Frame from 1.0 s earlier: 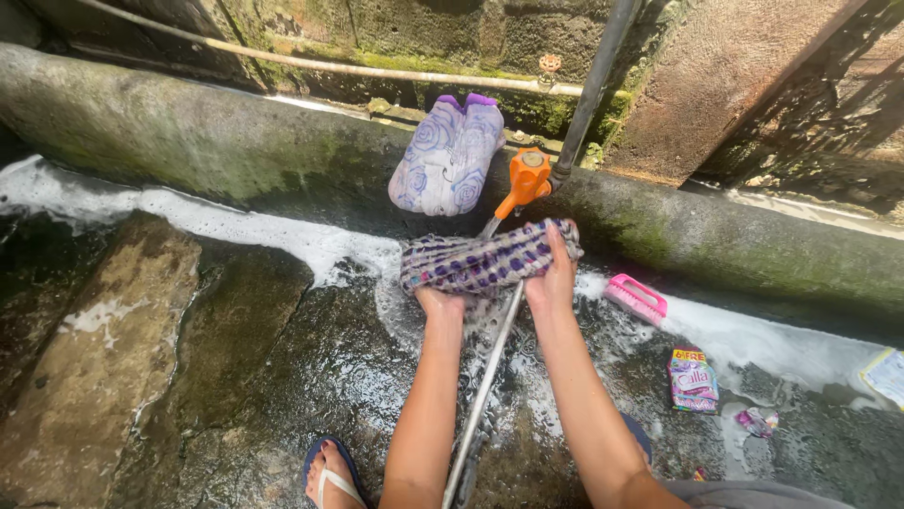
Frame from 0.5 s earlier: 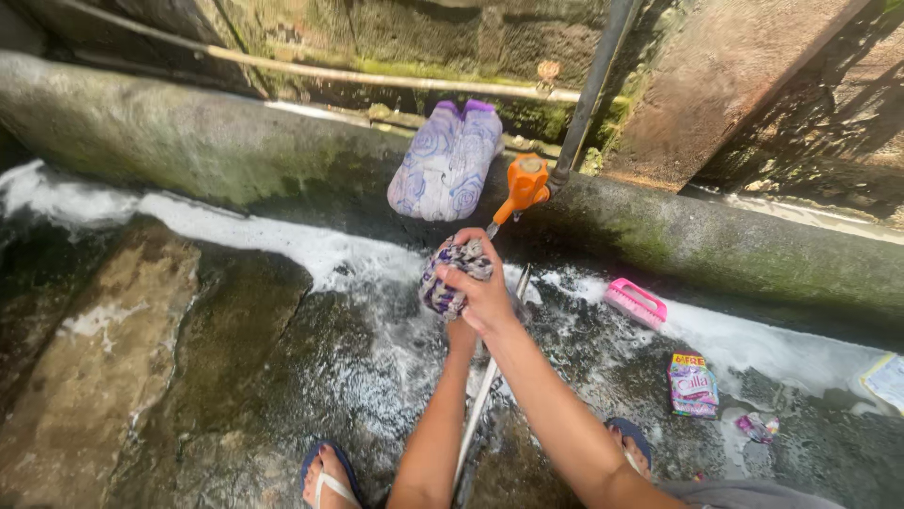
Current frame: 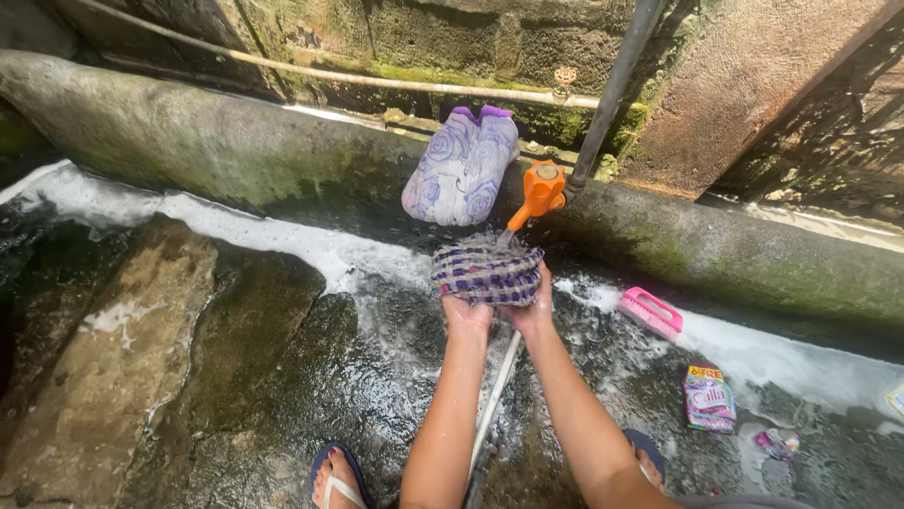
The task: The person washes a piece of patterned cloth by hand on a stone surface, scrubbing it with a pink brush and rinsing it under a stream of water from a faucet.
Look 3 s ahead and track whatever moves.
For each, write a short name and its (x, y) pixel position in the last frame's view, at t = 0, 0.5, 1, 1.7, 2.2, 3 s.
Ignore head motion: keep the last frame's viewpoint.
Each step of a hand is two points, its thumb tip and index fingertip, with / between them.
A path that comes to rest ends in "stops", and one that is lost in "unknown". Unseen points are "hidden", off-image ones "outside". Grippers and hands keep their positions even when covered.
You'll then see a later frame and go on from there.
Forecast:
purple and grey patterned knit cloth: (487, 273) (488, 270) (484, 276) (490, 288) (483, 303) (516, 303)
left hand: (447, 263)/(460, 249) (476, 320)/(460, 298) (458, 245)/(463, 236) (443, 239)/(460, 226) (456, 278)/(481, 277) (557, 355)/(557, 342)
right hand: (542, 261)/(514, 256) (514, 242)/(519, 229) (469, 271)/(470, 225) (482, 273)/(488, 262) (482, 312)/(490, 300) (490, 281)/(488, 277)

